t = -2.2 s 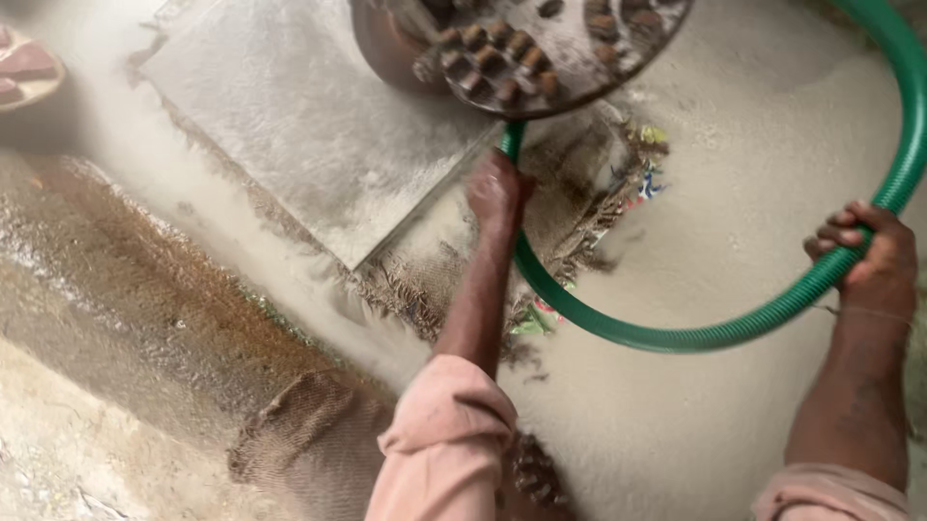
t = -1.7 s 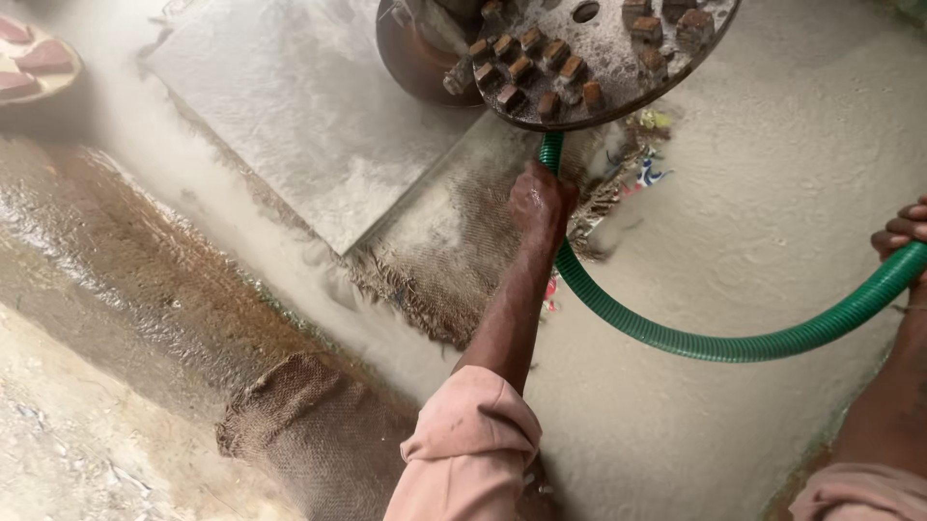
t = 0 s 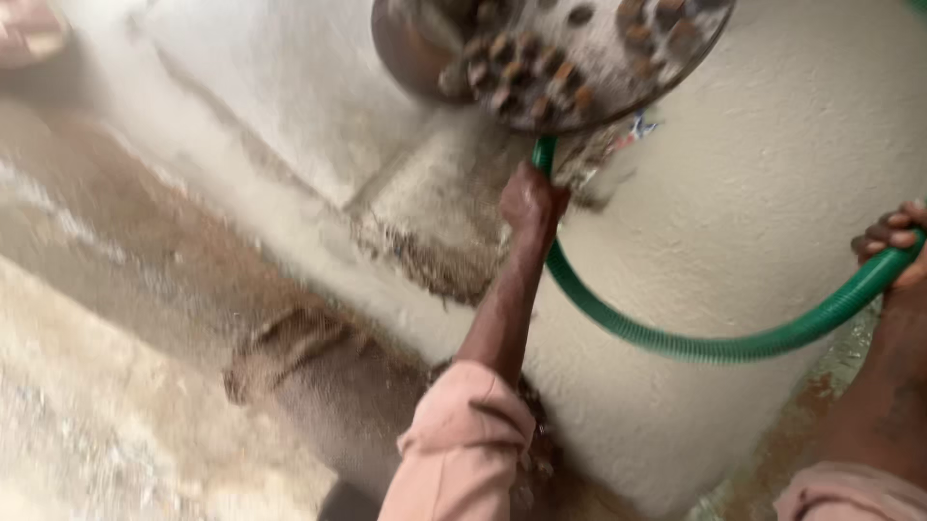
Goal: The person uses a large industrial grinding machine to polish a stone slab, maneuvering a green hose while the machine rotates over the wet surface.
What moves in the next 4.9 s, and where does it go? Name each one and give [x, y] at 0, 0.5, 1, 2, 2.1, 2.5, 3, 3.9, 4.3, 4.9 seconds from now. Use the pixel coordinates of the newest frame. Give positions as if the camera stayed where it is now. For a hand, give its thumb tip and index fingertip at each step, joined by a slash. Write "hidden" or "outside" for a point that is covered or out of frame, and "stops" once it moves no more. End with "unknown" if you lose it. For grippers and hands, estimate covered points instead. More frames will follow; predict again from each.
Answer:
green ribbed hose loop: [739, 349] [757, 321] [761, 314] [717, 351] [708, 359] [690, 399] [670, 429] [749, 381] [766, 371] [748, 383]
grinding machine head with studded metal disc: [550, 46] [567, 31] [570, 22] [525, 55] [521, 60] [512, 85] [508, 93] [533, 82] [546, 80] [559, 86]
left hand: [560, 191]/[537, 181] [572, 166]/[556, 157] [582, 156]/[562, 153] [496, 209]/[482, 198] [479, 212]/[471, 206] [440, 236]/[434, 230] [422, 250]/[415, 235] [496, 221]/[492, 216] [542, 216]/[532, 207] [557, 212]/[543, 205]

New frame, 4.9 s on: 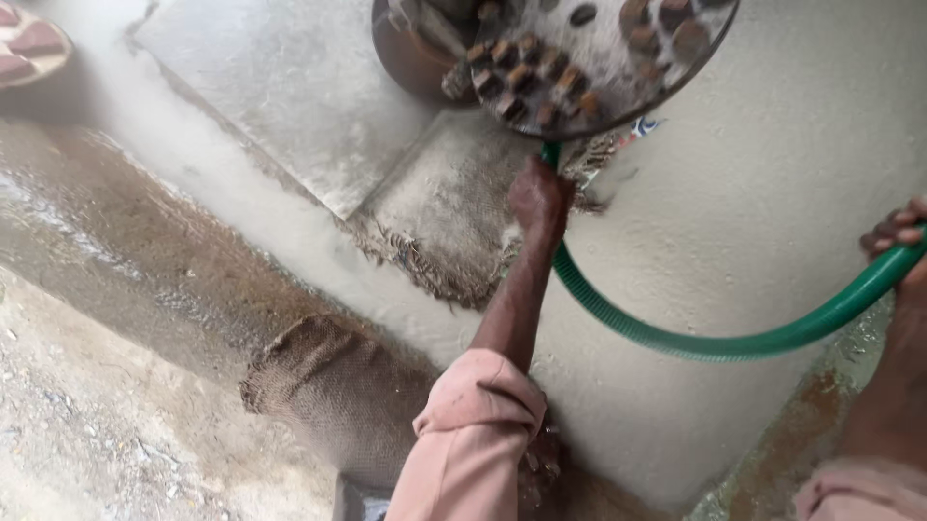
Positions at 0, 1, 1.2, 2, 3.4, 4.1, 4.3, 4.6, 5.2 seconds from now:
green ribbed hose loop: [753, 346] [770, 368] [771, 368] [815, 334] [795, 340] [819, 328] [828, 309] [831, 299] [780, 355]
grinding machine head with studded metal disc: [558, 46] [566, 61] [562, 65] [577, 59] [560, 62] [575, 55] [573, 48] [572, 39] [564, 61]
left hand: [557, 179]/[543, 172] [510, 200]/[503, 189] [514, 204]/[506, 194] [555, 193]/[546, 191] [535, 204]/[525, 199] [549, 188]/[544, 185] [558, 186]/[549, 183] [561, 184]/[553, 180] [521, 198]/[515, 193]
right hand: [925, 191]/[921, 213] [810, 308]/[814, 315] [808, 307]/[816, 315] [862, 260]/[865, 268] [830, 282]/[835, 288] [860, 264]/[863, 276] [870, 244]/[873, 256] [880, 223]/[885, 235] [824, 299]/[826, 307]

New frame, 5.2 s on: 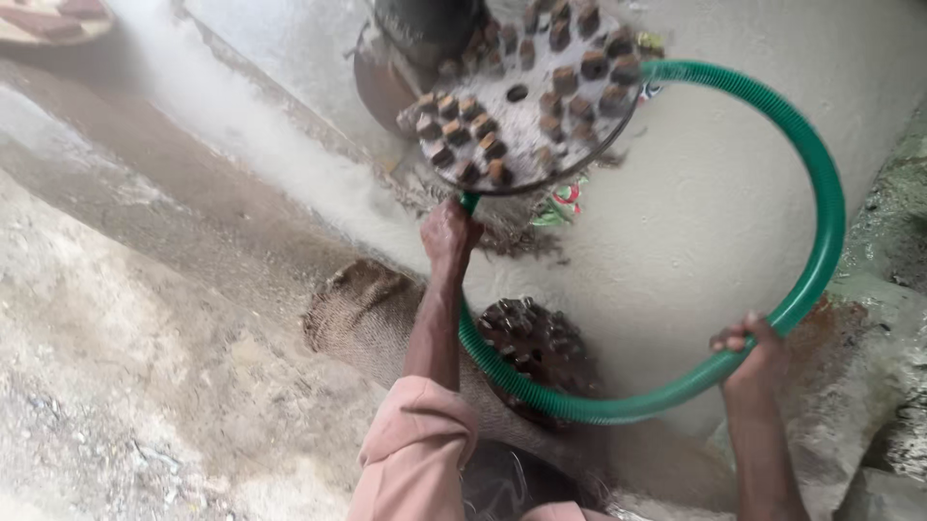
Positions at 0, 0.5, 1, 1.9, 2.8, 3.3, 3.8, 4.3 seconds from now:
green ribbed hose loop: [702, 376] [661, 423] [668, 429] [748, 345] [740, 335] [738, 336] [757, 343] [758, 355]
grinding machine head with studded metal disc: [498, 82] [477, 119] [483, 121] [503, 79] [499, 70] [502, 75] [524, 76] [527, 82]
left hand: [464, 217]/[460, 212] [423, 248]/[421, 241] [431, 250]/[426, 241] [488, 214]/[480, 211] [488, 205]/[480, 198] [482, 211]/[469, 196] [497, 211]/[491, 208] [500, 217]/[493, 212]
right hand: [751, 319]/[753, 326] [686, 378]/[690, 382] [701, 380]/[704, 382] [791, 282]/[791, 295] [802, 251]/[807, 264] [785, 265]/[783, 275] [792, 284]/[795, 293] [790, 295]/[796, 304]

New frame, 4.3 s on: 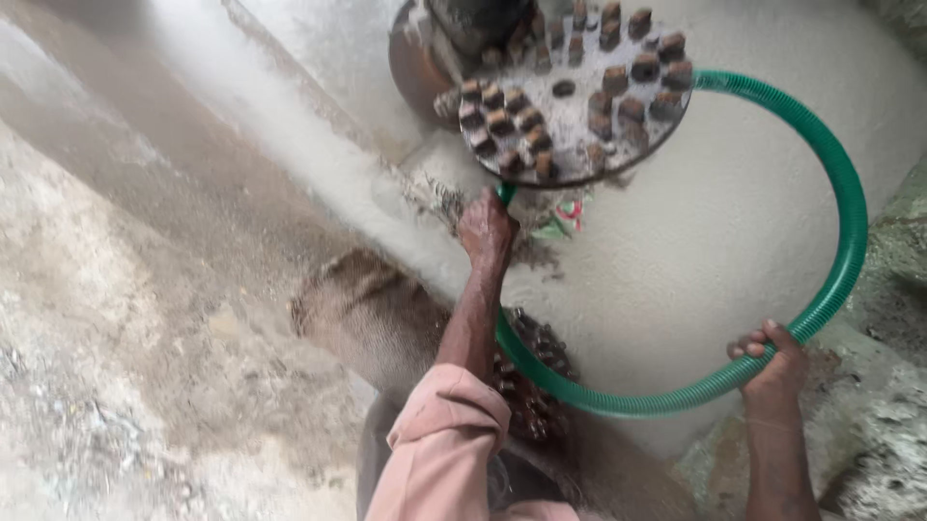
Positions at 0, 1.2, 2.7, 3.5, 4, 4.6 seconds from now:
green ribbed hose loop: [731, 376] [761, 337] [751, 352] [739, 352] [670, 393] [629, 421]
grinding machine head with studded metal disc: [542, 80] [551, 54] [552, 72] [540, 56] [505, 84] [496, 97]
left hand: [498, 210]/[492, 205] [525, 197]/[515, 188] [517, 207]/[507, 199] [505, 190]/[499, 190] [447, 208]/[443, 204] [421, 218]/[420, 213]
right hand: [770, 323]/[775, 332] [814, 272]/[819, 286] [796, 297]/[798, 306] [789, 291]/[791, 299] [702, 350]/[703, 355] [660, 380]/[663, 385]

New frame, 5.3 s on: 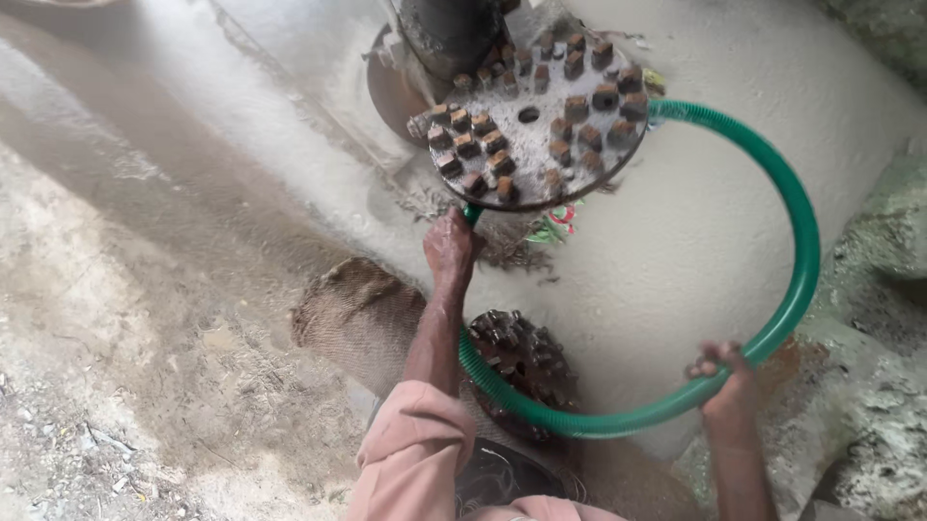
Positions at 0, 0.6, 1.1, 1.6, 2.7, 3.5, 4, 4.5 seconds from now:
green ribbed hose loop: [688, 395] [759, 341] [746, 345] [740, 367] [766, 373] [738, 390] [770, 358] [787, 343]
grinding machine head with studded metal disc: [510, 98] [546, 70] [541, 70] [550, 85] [571, 87] [562, 88] [570, 85] [581, 77]
left hand: [469, 234]/[460, 223] [523, 207]/[513, 198] [518, 200]/[509, 193] [513, 211]/[505, 206] [542, 225]/[531, 219] [514, 218]/[508, 211] [540, 214]/[532, 206] [556, 201]/[549, 195]
right hand: [726, 348]/[730, 350] [810, 278]/[809, 286] [797, 279]/[803, 289] [783, 310]/[782, 322] [813, 313]/[813, 324] [776, 339]/[780, 344] [809, 300]/[810, 308] [836, 277]/[837, 288]

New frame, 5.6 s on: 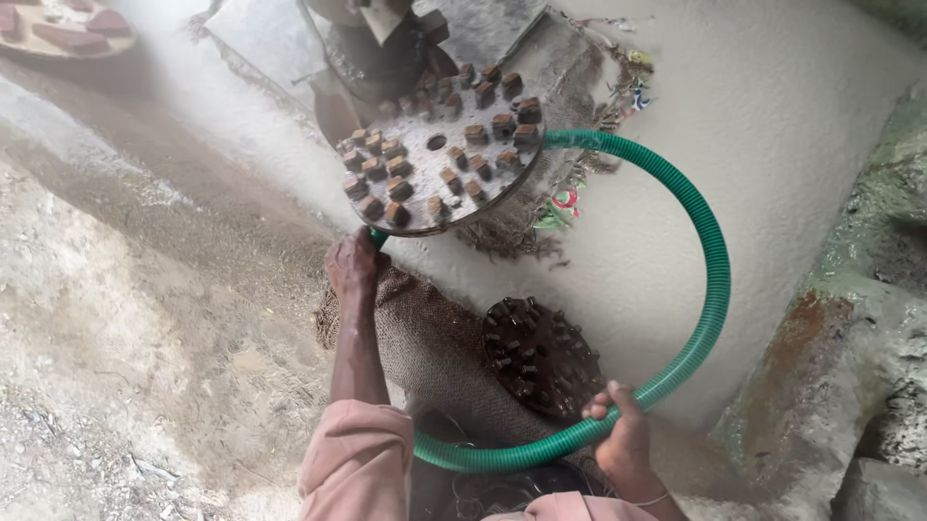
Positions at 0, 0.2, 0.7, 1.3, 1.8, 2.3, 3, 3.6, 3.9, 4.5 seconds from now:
green ribbed hose loop: [594, 427] [586, 435] [599, 431] [661, 381] [708, 325] [729, 322] [739, 322] [750, 335] [754, 335] [766, 321]
grinding machine head with studded metal disc: [423, 124] [415, 131] [416, 134] [446, 115] [470, 86] [489, 81] [499, 75] [515, 84] stops
left hand: [369, 250]/[365, 243] [362, 258]/[356, 248] [360, 256]/[357, 255] [407, 239]/[403, 237] [457, 214]/[450, 208] [482, 205]/[475, 199] [486, 201]/[476, 196] [496, 212]/[488, 208] [503, 211]/[494, 208] [505, 206]/[501, 206]
right hand: [614, 383]/[620, 388] [602, 396]/[607, 402] [642, 371]/[635, 377] [698, 325]/[696, 337] [753, 254]/[755, 265] [794, 226]/[795, 239] [780, 247]/[788, 255] [788, 270]/[792, 276] [794, 263]/[797, 271] [803, 250]/[809, 258]

